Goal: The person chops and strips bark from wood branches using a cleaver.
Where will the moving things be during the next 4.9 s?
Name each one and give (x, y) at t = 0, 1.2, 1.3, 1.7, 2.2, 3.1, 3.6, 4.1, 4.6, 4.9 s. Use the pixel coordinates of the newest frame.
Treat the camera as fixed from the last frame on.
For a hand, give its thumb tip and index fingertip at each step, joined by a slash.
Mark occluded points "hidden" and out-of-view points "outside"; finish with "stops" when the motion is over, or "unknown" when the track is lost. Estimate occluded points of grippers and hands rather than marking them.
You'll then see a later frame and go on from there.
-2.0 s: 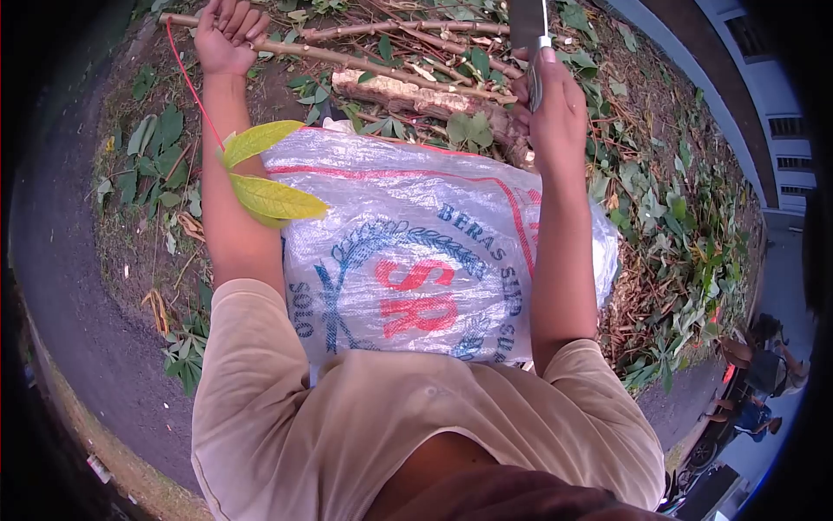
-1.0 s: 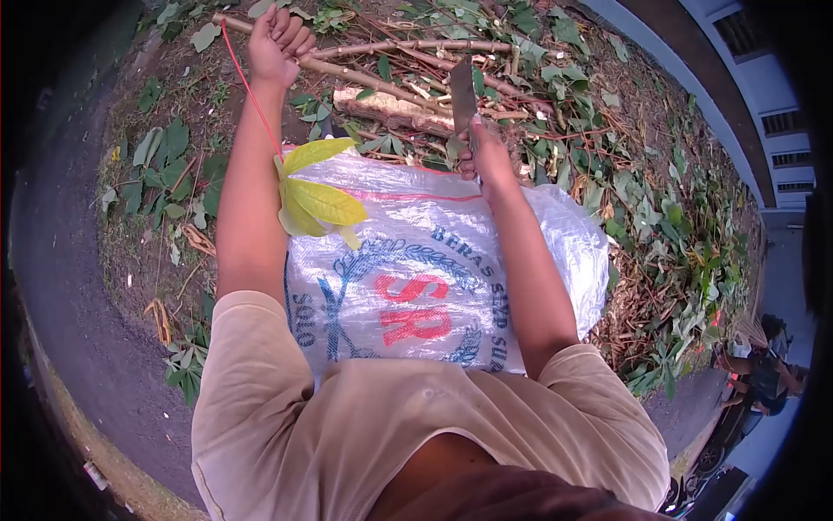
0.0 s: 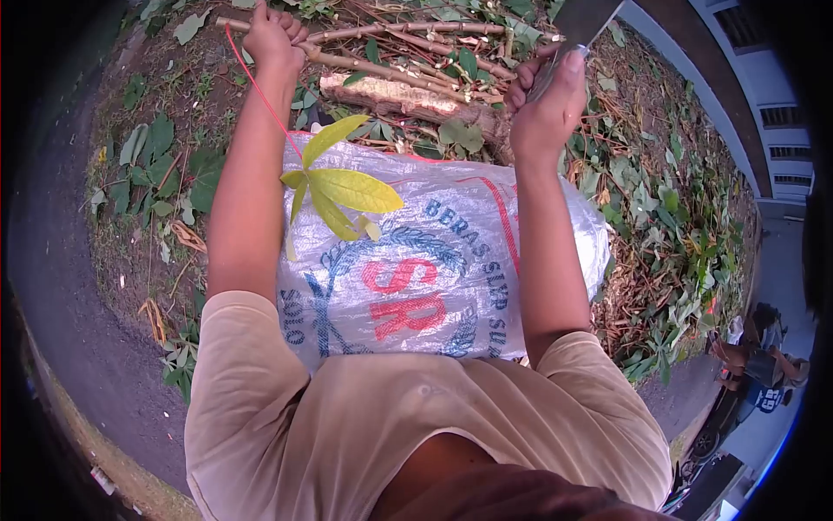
steel cleaver: (581, 26) (557, 42) (442, 94) (577, 25) (480, 43) (622, 32) (573, 11) (488, 33) (439, 90) (530, 18)
cassava branch with red-stalked yellow-green leaf: (345, 63) (333, 66) (323, 68) (336, 75) (329, 61) (341, 74) (349, 74) (355, 76) (354, 74) (370, 72)
left hand: (258, 2)/(271, 20) (235, 4)/(253, 25) (228, 7)/(245, 29) (224, 13)/(268, 26) (223, 9)/(250, 27) (264, 21)/(281, 39) (274, 25)/(296, 41) (277, 31)/(306, 43) (276, 27)/(305, 40) (302, 28)/(331, 43)
right hand: (542, 60)/(508, 70) (508, 78)/(486, 88) (460, 106)/(450, 124) (584, 24)/(544, 36) (489, 73)/(468, 95) (557, 64)/(525, 68) (566, 27)/(529, 40) (503, 57)/(482, 80) (453, 105)/(441, 126) (527, 48)/(499, 64)

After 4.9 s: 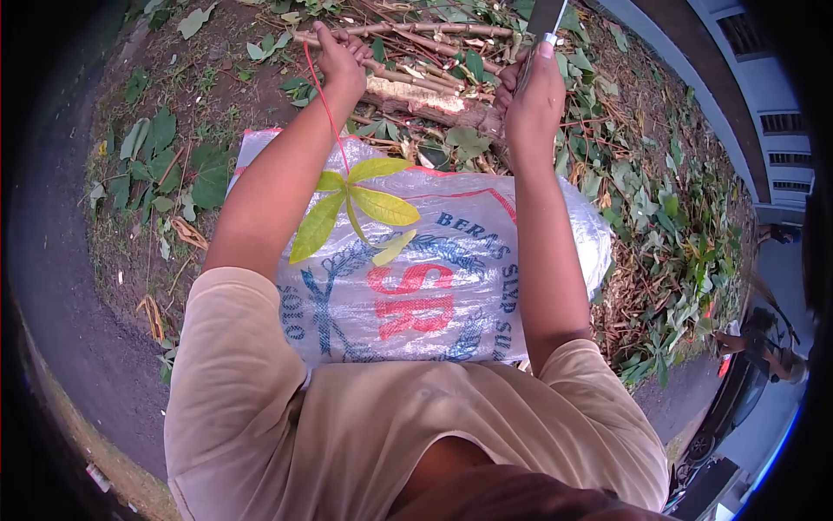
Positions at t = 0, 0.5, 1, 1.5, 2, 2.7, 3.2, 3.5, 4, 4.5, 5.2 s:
steel cleaver: (545, 23) (482, 51) (461, 84) (457, 91) (622, 40) (668, 63) (594, 23) (446, 98) (646, 33) (516, 53) (455, 89)
cassava branch with red-stalked yellow-green leaf: (380, 70) (377, 74) (378, 63) (388, 72) (393, 85) (397, 66) (398, 61) (392, 68) (396, 72) (406, 68) (392, 72)
left hand: (312, 24)/(341, 40) (327, 25)/(345, 43) (319, 30)/(344, 44) (368, 36)/(376, 52) (358, 25)/(371, 47) (348, 16)/(363, 40) (354, 18)/(372, 39) (362, 27)/(375, 47) (362, 30)/(375, 49) (372, 34)/(394, 52) (382, 53)/(376, 70)
right hand: (541, 53)/(513, 68) (496, 76)/(474, 100) (470, 110)/(455, 135) (465, 113)/(452, 138) (587, 76)/(539, 73) (608, 96)/(563, 89) (586, 36)/(550, 45) (451, 115)/(442, 135) (575, 61)/(534, 61) (510, 86)/(487, 104) (461, 118)/(443, 140)

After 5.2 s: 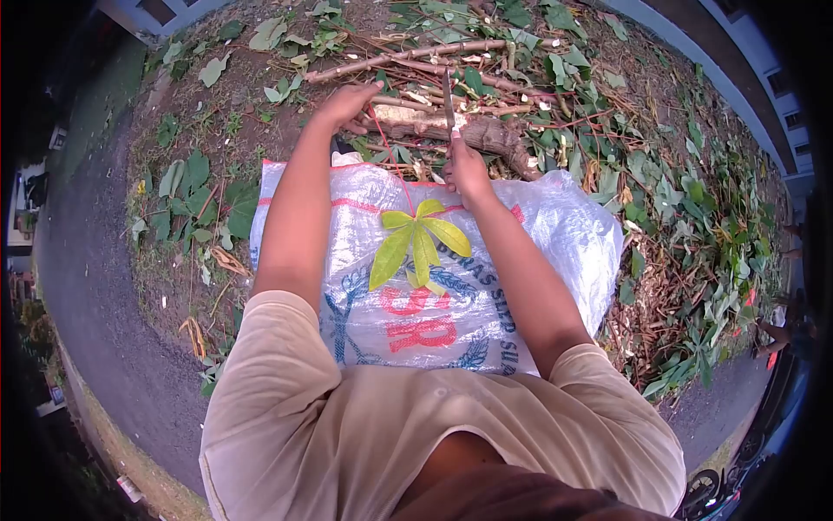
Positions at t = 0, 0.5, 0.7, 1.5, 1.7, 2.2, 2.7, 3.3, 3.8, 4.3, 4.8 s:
steel cleaver: (449, 107) (492, 65) (451, 111) (497, 59) (525, 55) (476, 68) (455, 117) (447, 91) (537, 7) (467, 87) (450, 114)
cassava branch with red-stalked yellow-green leaf: (391, 100) (400, 105) (398, 106) (405, 107) (407, 107) (413, 98) (410, 114) (416, 120) (419, 113) (422, 107) (418, 118)
left hand: (377, 84)/(377, 101) (396, 107)/(377, 118) (394, 105)/(373, 117) (398, 108)/(377, 118) (398, 108)/(380, 118) (404, 100)/(390, 113) (402, 118)/(389, 127) (396, 132)/(387, 128) (407, 117)/(401, 120) (411, 114)/(409, 111) (404, 121)/(403, 115)
right hand: (458, 133)/(447, 157) (475, 103)/(466, 119) (462, 126)/(453, 148) (508, 84)/(487, 102) (495, 90)/(477, 103) (505, 83)/(487, 99) (470, 127)/(461, 147) (462, 109)/(459, 125) (540, 21)/(504, 40) (493, 85)/(478, 100) (462, 130)/(452, 152)

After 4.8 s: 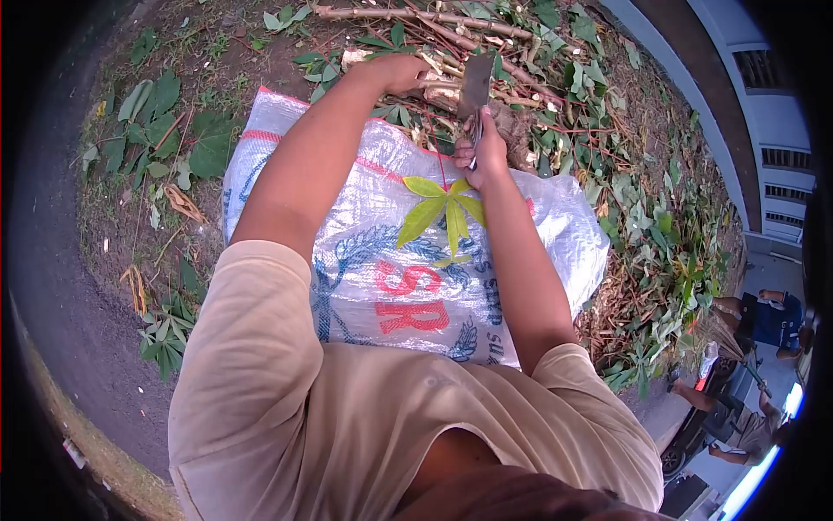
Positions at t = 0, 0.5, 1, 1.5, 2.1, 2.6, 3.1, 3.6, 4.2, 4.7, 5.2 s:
steel cleaver: (476, 91) (636, 39) (485, 89) (490, 99) (470, 88) (508, 82) (466, 83) (584, 36) (477, 86) (582, 38) (527, 74)
cassava branch with red-stalked yellow-green leaf: (435, 83) (445, 82) (443, 92) (438, 88) (439, 87) (440, 82) (440, 84) (447, 84) (441, 86) (421, 61) (436, 92)
left hand: (420, 83)/(418, 76) (435, 85)/(433, 74) (437, 82)/(425, 78) (422, 84)/(425, 79) (429, 89)/(426, 77) (432, 86)/(425, 79) (432, 86)/(435, 74) (440, 87)/(440, 77) (433, 87)/(436, 79) (415, 51)/(409, 37) (428, 96)/(441, 84)
right hand: (483, 110)/(467, 129) (587, 62)/(559, 65) (490, 111)/(474, 130) (511, 107)/(496, 116) (476, 102)/(462, 124) (524, 92)/(503, 101) (475, 103)/(462, 126) (558, 56)/(544, 72) (473, 105)/(472, 115) (571, 59)/(534, 64) (528, 97)/(517, 111)

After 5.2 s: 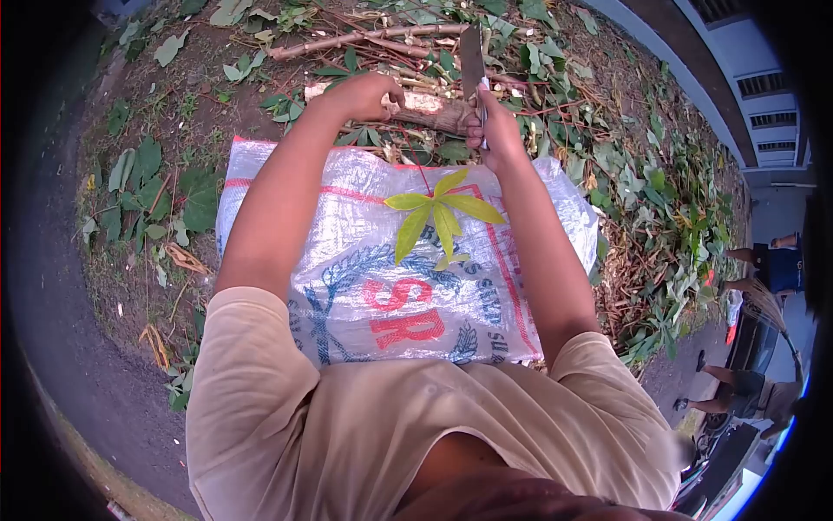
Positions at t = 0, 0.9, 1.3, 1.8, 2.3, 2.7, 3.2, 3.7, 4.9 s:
steel cleaver: (474, 68) (488, 67) (487, 63) (485, 63) (472, 68) (462, 80) (467, 77) (457, 82) (436, 94)
cassava branch with red-stalked yellow-green leaf: (394, 107) (390, 99) (390, 99) (388, 99) (391, 79) (401, 76) (400, 82) (406, 85) (409, 92)
left hand: (388, 112)/(397, 98) (367, 109)/(365, 105) (370, 102)/(371, 98) (363, 102)/(364, 97) (366, 76)/(366, 70) (379, 72)/(379, 65) (379, 73)/(379, 68) (378, 70)/(375, 67) (387, 95)/(389, 92)
right hand: (480, 90)/(473, 106) (486, 105)/(474, 124) (488, 100)/(468, 114) (488, 96)/(467, 107) (482, 97)/(462, 107) (472, 111)/(457, 128) (474, 104)/(458, 119) (469, 97)/(451, 111) (453, 108)/(440, 127)

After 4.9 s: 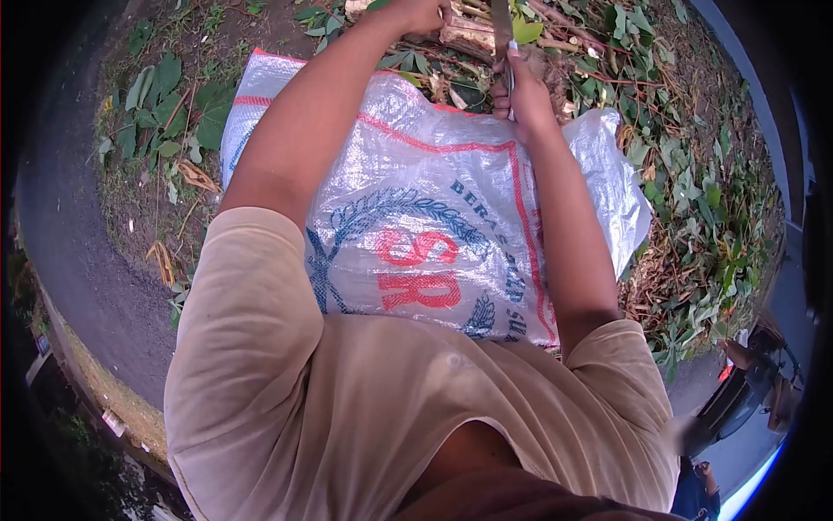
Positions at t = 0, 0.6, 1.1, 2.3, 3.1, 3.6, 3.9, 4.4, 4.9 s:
steel cleaver: (504, 29) (534, 35) (533, 39) (572, 41) (544, 35) (535, 32) (556, 2) (550, 11) (543, 46)
cassava branch with red-stalked yellow-green leaf: (471, 21) (470, 18) (466, 14) (458, 8) (461, 6) (461, 6) (454, 4) (456, 5) outside
left hand: (444, 20)/(447, 17) (438, 18)/(443, 14) (437, 8)/(438, 7) outside outside outside outside outside outside
right hand: (521, 49)/(501, 67) (547, 58)/(525, 63) (549, 58)/(527, 61) (575, 58)/(554, 53) (538, 52)/(519, 52) (520, 47)/(508, 51) (522, 33)/(512, 34) (518, 42)/(504, 43) (551, 66)/(531, 62)

